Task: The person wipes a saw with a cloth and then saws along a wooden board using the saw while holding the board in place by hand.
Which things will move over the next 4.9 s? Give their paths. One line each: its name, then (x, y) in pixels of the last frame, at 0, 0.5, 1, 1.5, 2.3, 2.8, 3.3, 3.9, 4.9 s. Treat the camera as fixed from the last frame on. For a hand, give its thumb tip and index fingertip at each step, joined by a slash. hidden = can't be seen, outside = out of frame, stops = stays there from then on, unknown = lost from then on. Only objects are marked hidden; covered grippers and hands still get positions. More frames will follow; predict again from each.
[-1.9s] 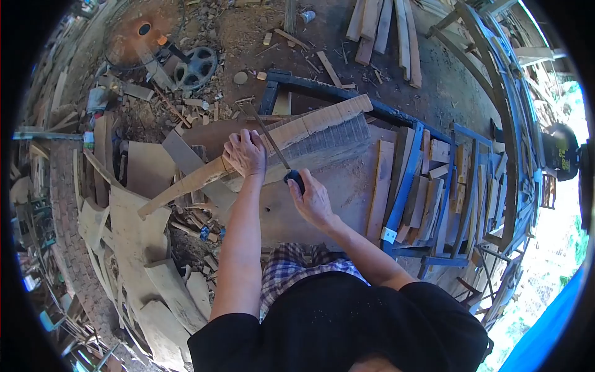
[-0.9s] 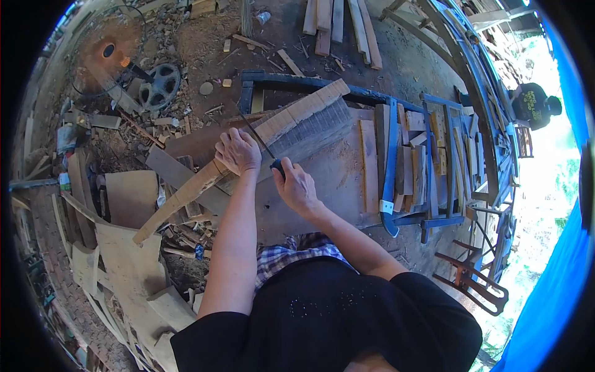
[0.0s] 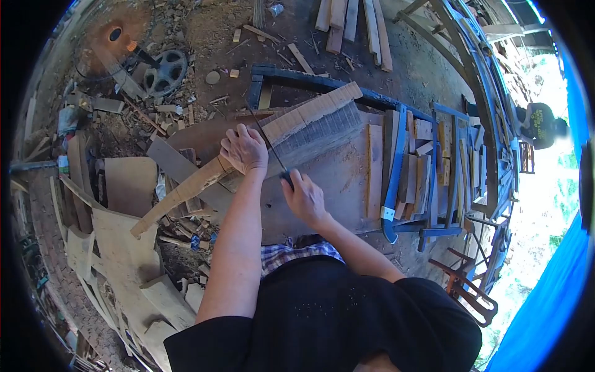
hand saw with dark blue handle: (271, 147) (272, 148) (257, 120) (259, 123) (258, 122) (263, 131) (269, 141) (258, 122) (264, 127)
right hand: (284, 181)/(292, 178) (283, 181)/(293, 177) (269, 156)/(278, 151) (274, 161)/(283, 157) (274, 159)/(282, 154) (278, 167)/(288, 164) (281, 175)/(291, 172) (272, 157)/(282, 153) (278, 167)/(288, 162)

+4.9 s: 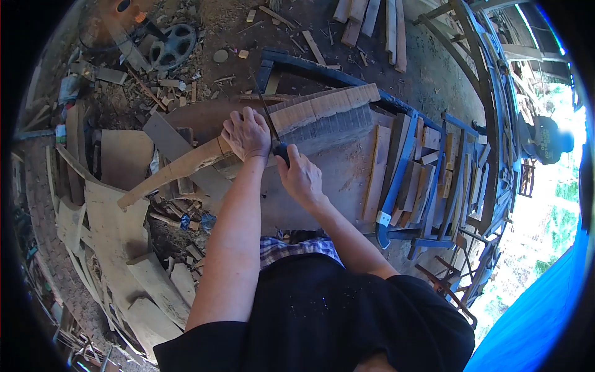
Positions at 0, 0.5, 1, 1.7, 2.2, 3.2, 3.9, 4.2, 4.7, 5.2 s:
hand saw with dark blue handle: (269, 116) (270, 124) (272, 117) (275, 135) (271, 121) (270, 115) (266, 108) (278, 135) (267, 111) (274, 127)
right hand: (279, 162)/(290, 157) (279, 165)/(291, 162) (275, 155)/(286, 154) (281, 171)/(293, 170) (278, 164)/(290, 162) (278, 157)/(290, 156) (278, 155)/(289, 152) (287, 174)/(298, 170) (279, 156)/(290, 152) (283, 165)/(294, 160)

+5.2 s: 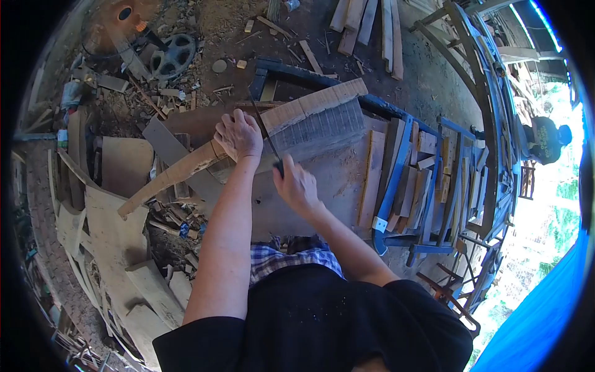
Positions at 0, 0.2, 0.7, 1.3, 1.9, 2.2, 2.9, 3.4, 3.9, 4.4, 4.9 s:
hand saw with dark blue handle: (266, 132) (266, 133) (258, 111) (268, 139) (292, 175) (302, 228) (349, 180) (338, 167) (351, 169) (318, 157) (284, 135)
long curved wooden board: (241, 137) (240, 138) (241, 139) (241, 139) (240, 138) (239, 133) (270, 132) (260, 137) (260, 136) (260, 136) (225, 149)
left hand: (245, 114)/(241, 118) (245, 114)/(241, 118) (246, 116)/(243, 119) (246, 113)/(243, 117) (247, 114)/(243, 116) (246, 112)/(242, 114) (285, 105)/(277, 105) (256, 153)/(247, 141) (246, 194)/(242, 197) (205, 179)/(214, 182) (146, 211)/(153, 195)
right hand: (275, 169)/(286, 165) (276, 172)/(287, 168) (267, 154)/(279, 151) (277, 174)/(287, 170) (302, 212)/(313, 207) (321, 254)/(332, 246) (352, 219)/(357, 215) (343, 199)/(347, 196) (355, 199)/(357, 197) (323, 195)/(330, 192) (291, 168)/(299, 149)

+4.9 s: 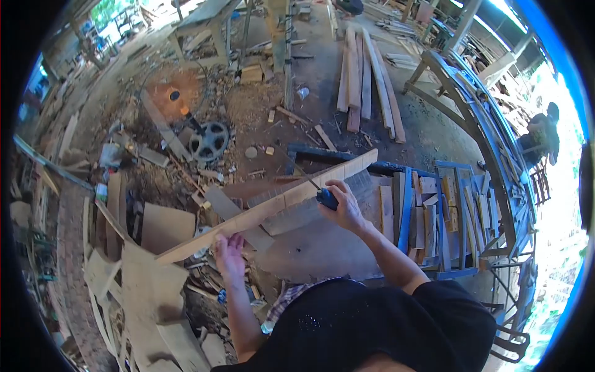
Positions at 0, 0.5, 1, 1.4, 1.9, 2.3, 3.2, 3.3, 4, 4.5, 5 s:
hand saw with dark blue handle: (316, 186) (295, 195) (316, 208) (377, 194) (380, 205) (378, 209) (354, 169) (354, 168) (351, 167) (345, 159) (350, 163)
long curved wooden board: (273, 206) (257, 204) (239, 203) (202, 142) (279, 141) (293, 197) (299, 194) (300, 194) (293, 199) (293, 207) (296, 191)
left hand: (218, 239)/(223, 230) (196, 236)/(197, 218) (210, 186)/(205, 187) (162, 119)/(185, 108) (278, 135)/(277, 142) (314, 179)/(308, 181) (337, 161)/(332, 167) (336, 160)/(332, 168) (341, 159)/(335, 167) (337, 157)/(332, 162) (337, 158)/(333, 162)
right hand: (322, 207)/(326, 194) (322, 213)/(326, 198) (311, 238)/(319, 226) (360, 229)/(368, 222) (377, 237)/(384, 236) (382, 237)/(385, 234) (361, 183)/(367, 186) (362, 183)/(368, 185) (353, 176)/(360, 178) (352, 172)/(358, 172) (353, 179)/(360, 179)

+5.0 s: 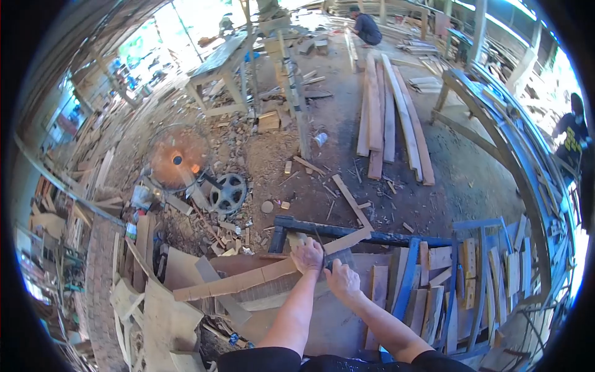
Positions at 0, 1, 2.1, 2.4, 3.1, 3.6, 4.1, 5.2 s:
right hand: (325, 271)/(336, 269) (329, 270)/(339, 268) (335, 275)/(344, 275) (332, 271)/(341, 271) (328, 265)/(337, 264) (336, 278)/(345, 276) (330, 267)/(339, 266) (331, 266)/(340, 265)

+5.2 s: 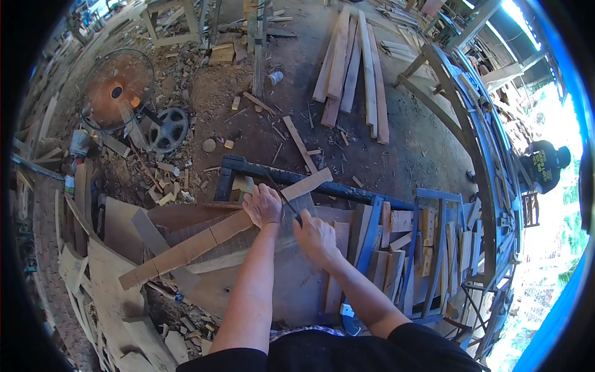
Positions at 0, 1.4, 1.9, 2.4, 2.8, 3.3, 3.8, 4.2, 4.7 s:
hand saw with dark blue handle: (285, 200) (284, 199) (278, 191) (286, 198) (278, 191) (280, 194) (284, 199) (278, 192) (279, 192)
right hand: (296, 223)/(305, 222) (293, 221)/(302, 220) (287, 209)/(296, 209) (295, 217)/(305, 219) (289, 212)/(299, 213) (289, 213)/(298, 213) (292, 217)/(301, 218) (289, 212)/(298, 212) (286, 208)/(294, 207)

